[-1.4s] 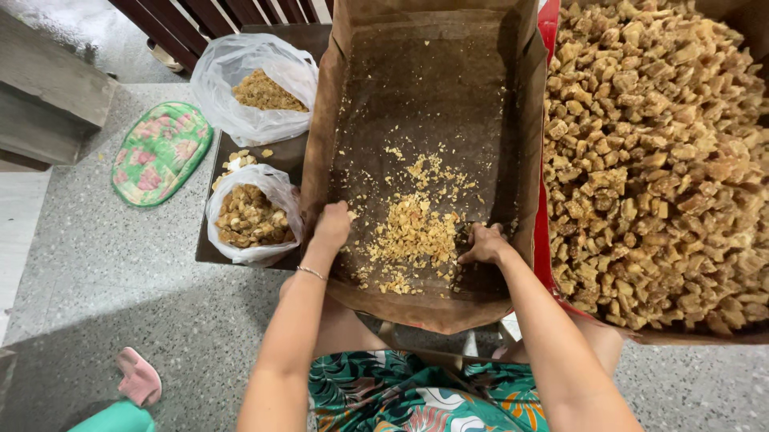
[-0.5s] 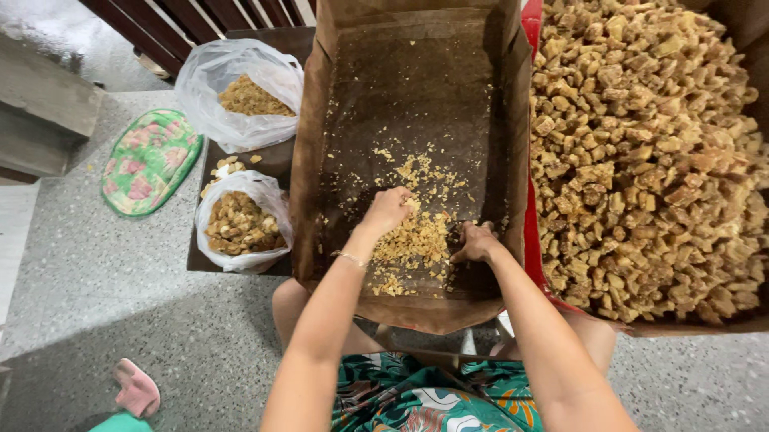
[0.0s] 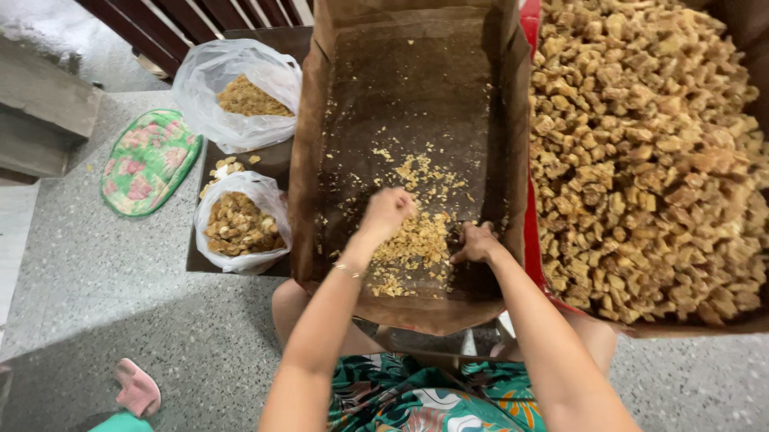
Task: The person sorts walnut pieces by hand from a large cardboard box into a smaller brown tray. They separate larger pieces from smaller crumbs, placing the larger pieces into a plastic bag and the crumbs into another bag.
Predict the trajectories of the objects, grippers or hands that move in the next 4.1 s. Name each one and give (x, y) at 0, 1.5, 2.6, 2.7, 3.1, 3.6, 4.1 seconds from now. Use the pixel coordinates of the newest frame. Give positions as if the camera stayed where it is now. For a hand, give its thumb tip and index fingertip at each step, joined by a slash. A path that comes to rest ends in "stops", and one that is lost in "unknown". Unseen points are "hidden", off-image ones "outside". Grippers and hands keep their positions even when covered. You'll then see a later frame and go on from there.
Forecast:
small pile of walnut crumbs: (417, 238) (417, 238) (417, 238) (417, 238) (417, 238) (409, 208) (402, 218)
left hand: (413, 208)/(414, 211) (371, 245)/(366, 239) (344, 230)/(344, 220) (335, 235)/(330, 224) (346, 195)/(324, 178) (369, 158)/(363, 144) (395, 186)/(405, 179)
right hand: (453, 262)/(463, 239) (457, 261)/(472, 245) (453, 272)/(459, 253) (455, 266)/(452, 245) (484, 220)/(480, 196) (469, 171)/(473, 154) (408, 180)/(403, 174)

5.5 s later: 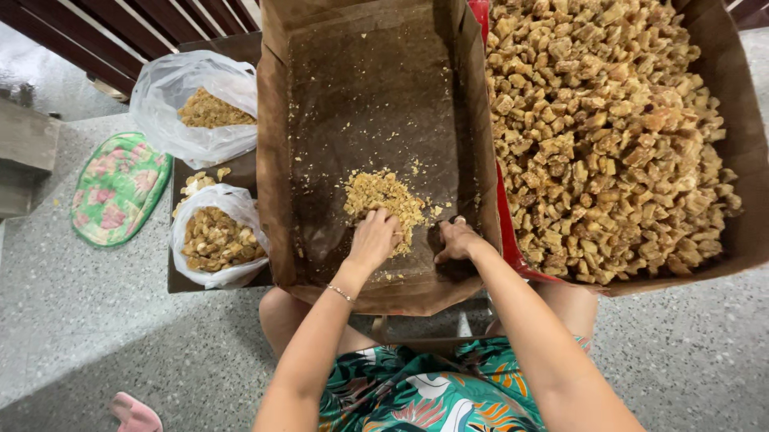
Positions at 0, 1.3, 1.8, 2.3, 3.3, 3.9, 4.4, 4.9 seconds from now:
small pile of walnut crumbs: (384, 202) (375, 213) (375, 213) (375, 213) (375, 213) (372, 216) (377, 218) (378, 204)
left hand: (396, 236)/(394, 230) (203, 168)/(198, 169) (271, 171)/(267, 163) (365, 243)/(372, 232) (362, 220)/(374, 218) (320, 229)/(329, 224) (317, 232)/(324, 226) (319, 234)/(325, 228)
right hand: (438, 263)/(444, 238) (440, 264)/(446, 239) (443, 267)/(448, 241) (404, 206)/(400, 196) (383, 226)/(375, 216) (386, 220)/(388, 201) (396, 195)/(391, 191) (358, 254)/(349, 223)

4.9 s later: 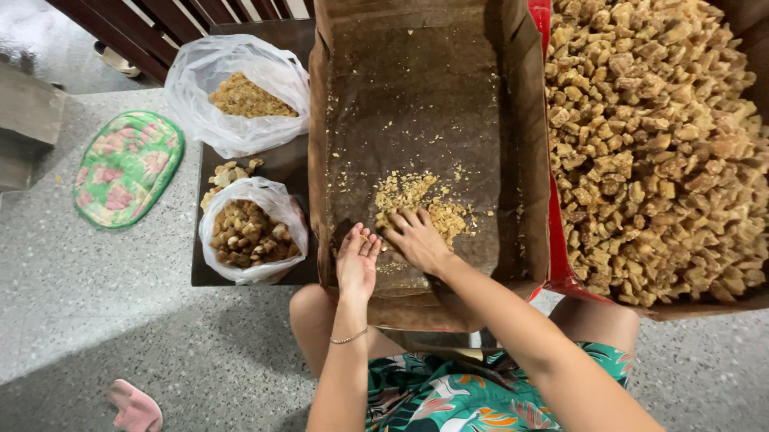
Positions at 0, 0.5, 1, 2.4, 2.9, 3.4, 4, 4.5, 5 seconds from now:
handful of pale walnut pieces: hidden hidden hidden (391, 237) (383, 242) (375, 239) (375, 241) (376, 244) (420, 237)
left hand: (354, 233)/(359, 227) (350, 234)/(355, 228) (348, 236)/(352, 229) (382, 227)/(392, 225) (370, 230)/(381, 225) (362, 231)/(372, 224) (359, 231)/(371, 225) (362, 233)/(373, 228) (411, 221)/(425, 219)
right hand: (394, 257)/(386, 223) (465, 236)/(476, 196) (468, 211)/(459, 206) (447, 232)/(443, 226) (422, 211)/(417, 204) (461, 210)/(451, 203) (462, 204)/(453, 193) (454, 242)/(456, 233) (450, 230)/(444, 222)

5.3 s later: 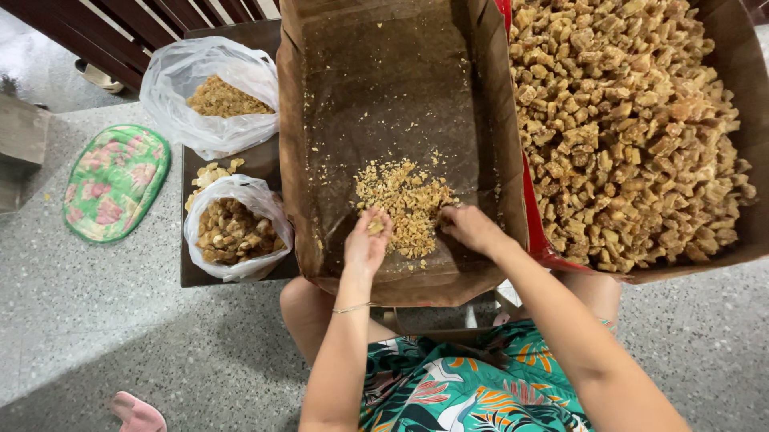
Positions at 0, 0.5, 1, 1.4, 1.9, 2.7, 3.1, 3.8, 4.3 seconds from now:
white plastic bag of fine crumbs: (213, 96) (213, 96) (213, 96) (213, 96) (213, 96) (214, 100) (189, 73) outside (384, 83)
handful of pale walnut pieces: (376, 226) (374, 230) (380, 236) (261, 199) (222, 177) hidden hidden hidden hidden
left hand: (366, 211)/(378, 210) (363, 218)/(372, 216) (370, 223)/(380, 219) (261, 180)/(267, 173) (213, 166)/(214, 166) (185, 119)/(174, 140) (121, 88)/(126, 86) outside (320, 82)/(308, 65)
right hand: (445, 228)/(441, 215) (447, 218)/(448, 212) (394, 226)/(393, 221) (457, 184)/(461, 168) (439, 186)/(443, 170) (443, 187)/(443, 171) (443, 186)/(443, 169) (438, 129)/(446, 116) (448, 73)/(452, 64)

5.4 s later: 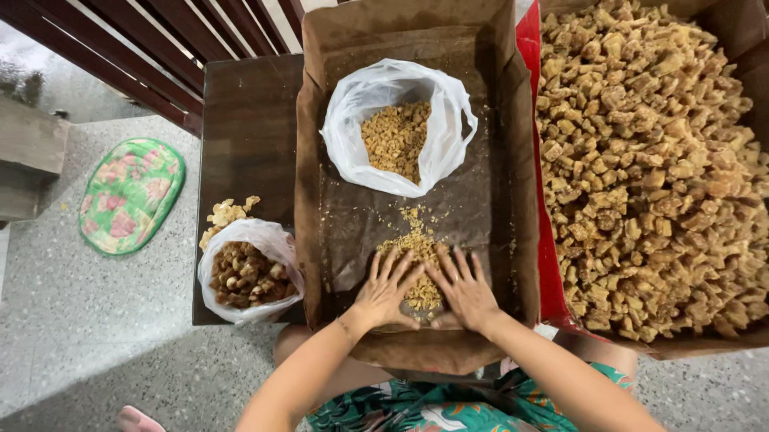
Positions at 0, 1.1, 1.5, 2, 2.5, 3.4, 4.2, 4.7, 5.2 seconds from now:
small pile of walnut crumbs: (417, 266) (416, 249) (416, 249) (416, 249) (436, 242) (421, 251) (420, 260) (390, 125) (417, 249)
left hand: (418, 333)/(423, 261) (505, 278)/(512, 227) (519, 301)/(520, 270) (514, 294)/(518, 275) (421, 240)/(420, 235) (395, 230)/(401, 224) (410, 235)/(410, 225) (359, 88)/(378, 92) (394, 90)/(405, 95)
right hand: (431, 323)/(426, 256) (518, 226)/(512, 212) (519, 227)/(515, 217) (477, 170)/(481, 145) (460, 202)/(447, 195) (462, 240)/(468, 225) (419, 235)/(412, 228) (400, 80)/(390, 85) (413, 76)/(399, 92)

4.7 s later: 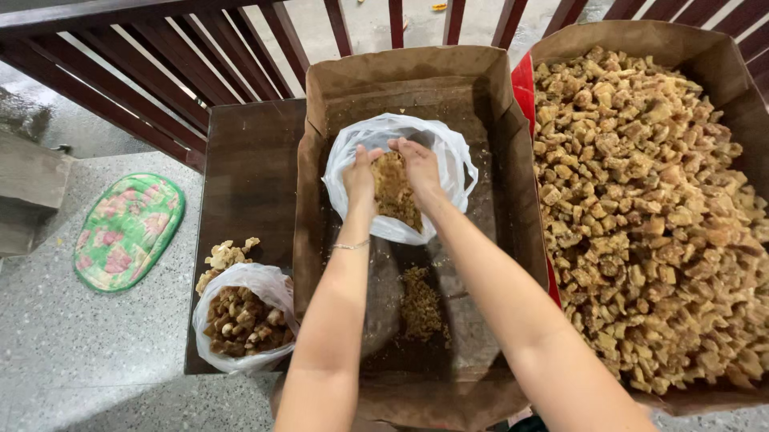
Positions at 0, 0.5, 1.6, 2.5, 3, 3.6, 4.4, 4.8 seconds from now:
small pile of walnut crumbs: (392, 180) (419, 304) (412, 324) (423, 311) stops
left hand: (361, 146)/(379, 148) (396, 147)/(406, 150) (361, 285)/(358, 270) (374, 286)/(361, 273) stops
right hand: (402, 139)/(391, 143) (414, 135)/(400, 147) (400, 362)/(402, 307) (411, 241)/(411, 249) (399, 138)/(399, 130) (405, 197)/(407, 181) (402, 202)/(403, 189) (400, 190)/(403, 190)

